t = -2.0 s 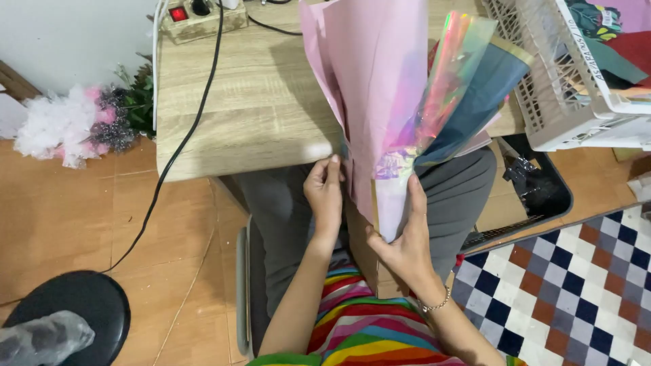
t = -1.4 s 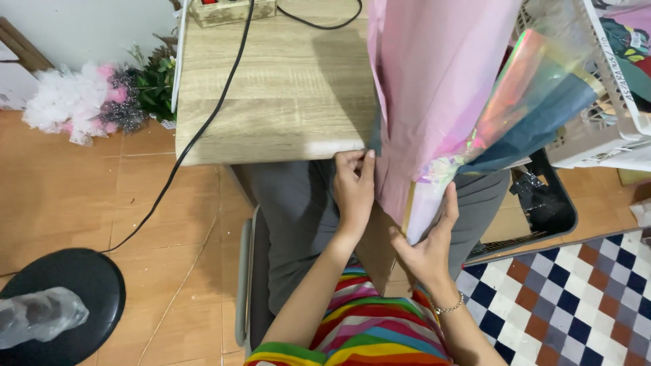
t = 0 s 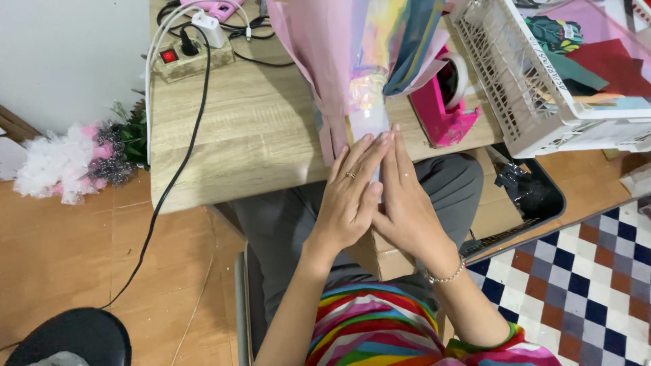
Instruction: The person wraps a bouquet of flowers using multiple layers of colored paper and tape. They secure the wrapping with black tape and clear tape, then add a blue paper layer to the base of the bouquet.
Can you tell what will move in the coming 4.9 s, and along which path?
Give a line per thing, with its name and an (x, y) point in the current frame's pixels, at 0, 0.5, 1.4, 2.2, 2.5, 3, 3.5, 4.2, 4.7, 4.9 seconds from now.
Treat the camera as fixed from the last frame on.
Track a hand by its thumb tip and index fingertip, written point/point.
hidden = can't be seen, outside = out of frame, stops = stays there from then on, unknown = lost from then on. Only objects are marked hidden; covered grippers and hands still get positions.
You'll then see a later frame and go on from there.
paper-wrapped bouquet with cardboard base: (361, 97) (337, 103) (329, 105) (324, 107) (327, 108) (333, 111) (337, 114) (335, 118) (335, 117) (329, 121)
left hand: (382, 185)/(388, 142) (396, 189)/(400, 156) (400, 194)/(406, 164) (397, 192)/(401, 163) (396, 193)/(400, 164) (382, 207)/(384, 152) (387, 212)/(380, 155) (384, 215)/(410, 180) (378, 214)/(408, 178) (376, 210)/(407, 177)
right hand: (358, 196)/(382, 133) (473, 181)/(466, 171) (470, 121)/(475, 129) (459, 144)/(464, 154) (459, 142)/(464, 153) (412, 211)/(422, 214) (401, 212)/(410, 213) (414, 204)/(421, 195) (412, 204)/(421, 197) (414, 203)/(425, 174)

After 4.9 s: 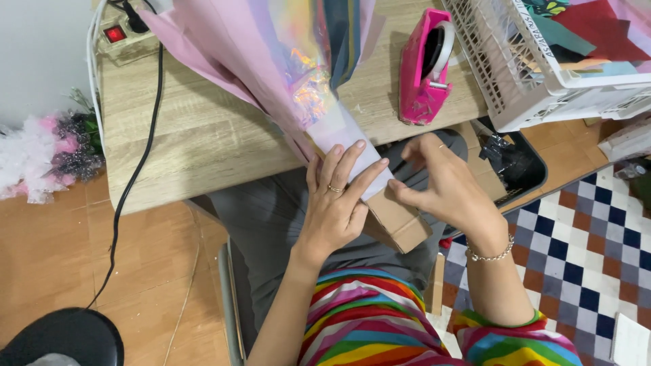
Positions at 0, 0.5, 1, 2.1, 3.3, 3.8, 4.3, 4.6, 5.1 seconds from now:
paper-wrapped bouquet with cardboard base: (308, 100) (298, 101) (282, 110) (364, 91) (362, 145) stops
teal green paper piece: (561, 39) (561, 39) (561, 39) (561, 39) outside outside outside outside (568, 30)
glossy black wrapping sheet: (569, 56) (569, 56) (569, 56) (569, 56) (569, 56) (569, 56) (559, 41) (599, 28) outside
left hand: (356, 197)/(386, 161) (356, 194)/(385, 160) (353, 207)/(386, 184) (316, 187)/(319, 163) (538, 167)/(572, 157) (524, 121)/(518, 123) (534, 27)/(544, 10) outside outside
right hand: (394, 188)/(406, 156) (395, 180)/(399, 173) (391, 187)/(376, 191) (510, 156)/(504, 140) outside outside (570, 21)/(575, 15) outside outside

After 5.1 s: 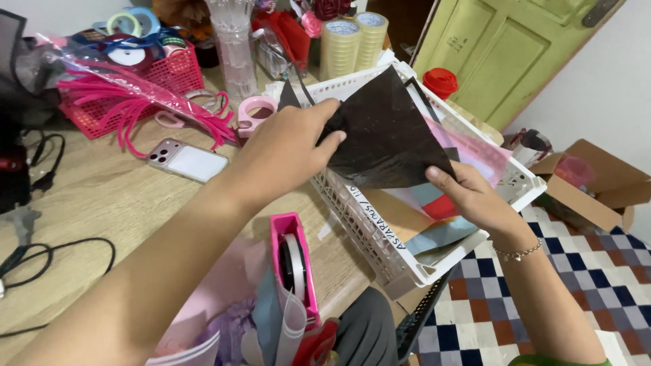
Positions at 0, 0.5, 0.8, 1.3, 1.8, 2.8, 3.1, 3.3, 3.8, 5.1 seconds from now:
glossy black wrapping sheet: (381, 134) (376, 172) (352, 209) outside outside outside outside outside outside outside
left hand: (338, 138)/(331, 133) (290, 277)/(284, 266) outside outside outside outside outside outside outside outside
right hand: (428, 168)/(412, 176) (466, 201)/(443, 176) (462, 301)/(435, 236) outside outside outside outside outside outside outside

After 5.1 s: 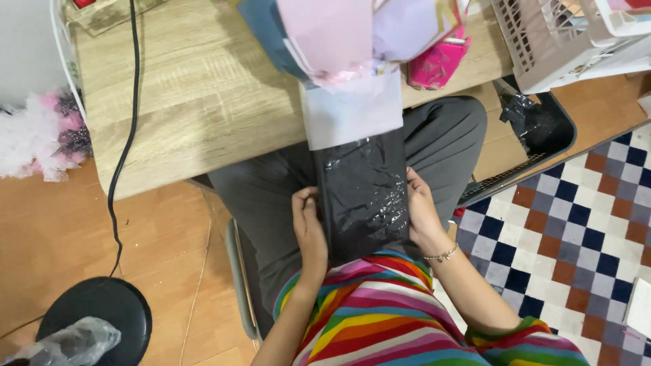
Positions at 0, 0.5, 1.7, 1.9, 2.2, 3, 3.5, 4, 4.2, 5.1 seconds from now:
paper-wrapped bouquet with cardboard base: (351, 86) (323, 81) (312, 80) (315, 81) (320, 77) (282, 100) (279, 125) (279, 112) (269, 110) (259, 62)
glossy black wrapping sheet: (363, 195) (353, 178) (351, 179) (355, 185) (357, 188) (346, 214) (351, 233) (356, 223) (366, 204) (338, 135)
left hand: (307, 201)/(316, 192) (300, 208)/(296, 183) (322, 218)/(303, 186) (329, 223)/(305, 186) (333, 228)/(305, 186) (298, 216)/(296, 203) (309, 242)/(316, 191) (331, 230)/(286, 174) (346, 216)/(266, 183) (334, 168)/(265, 133)
right hand: (393, 175)/(389, 174) (398, 172)/(392, 164) (420, 166)/(396, 178) (407, 174)/(403, 145) (412, 175)/(401, 148) (374, 180)/(354, 161) (371, 188)/(355, 164) (373, 196)/(355, 173) (370, 221)/(363, 166) (349, 120)/(353, 88)

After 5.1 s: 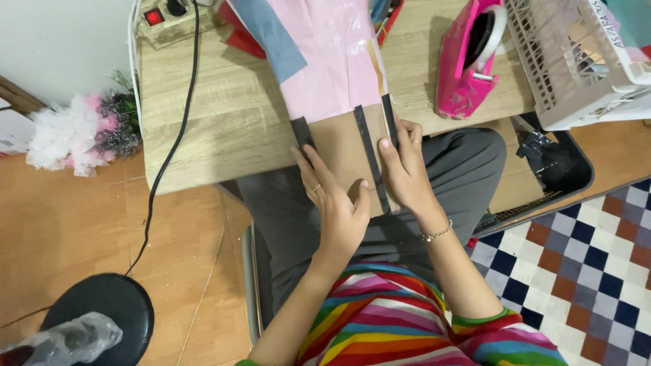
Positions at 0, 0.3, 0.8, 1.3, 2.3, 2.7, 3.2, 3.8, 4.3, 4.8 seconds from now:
paper-wrapped bouquet with cardboard base: (325, 81) (325, 82) (322, 76) (321, 80) (322, 80) (322, 83) (321, 83) (323, 82) (327, 84) (331, 95)
glossy black wrapping sheet: (371, 153) (370, 148) (364, 134) (367, 144) stops
left hand: (365, 183)/(307, 145) (371, 184)/(350, 141) (370, 182)/(371, 141) (375, 185)/(370, 146) (376, 188)/(367, 146) (376, 189)/(365, 146) (375, 190)/(365, 147) (375, 190)/(365, 148) (374, 191)/(368, 148) (360, 196)/(367, 150)
right hand: (383, 140)/(388, 111) (386, 133)/(388, 108) (382, 131)/(386, 110) (465, 100)/(479, 80) (497, 85)/(505, 93) (480, 120)/(490, 127) (480, 115)/(489, 106) (468, 117)/(469, 112) (398, 176)/(391, 171) (378, 170)/(374, 169)

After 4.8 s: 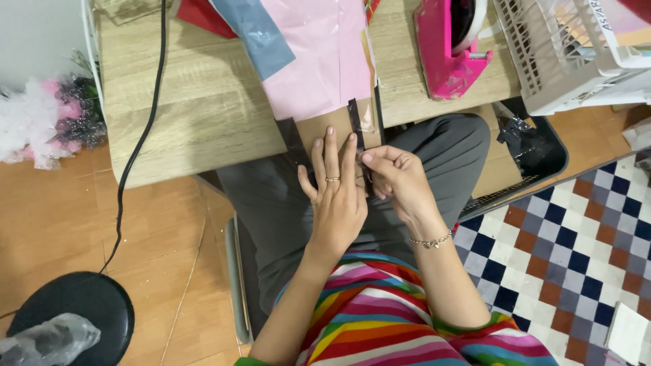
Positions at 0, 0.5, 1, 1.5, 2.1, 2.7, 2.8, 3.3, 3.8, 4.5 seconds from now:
left hand: (348, 184)/(355, 136) (356, 176)/(365, 140) (364, 174)/(368, 141) (373, 178)/(361, 140) (363, 179)/(363, 138) (357, 184)/(344, 139) (357, 184)/(344, 139) (354, 182)/(347, 141) stops
right hand: (366, 157)/(362, 156) (370, 169)/(361, 168) (390, 164)/(384, 156) (386, 155)/(385, 141) (373, 165)/(373, 149) (358, 166)/(357, 150) (357, 166)/(357, 149) (355, 166)/(355, 149) (357, 165)/(369, 133) (357, 176)/(396, 137)

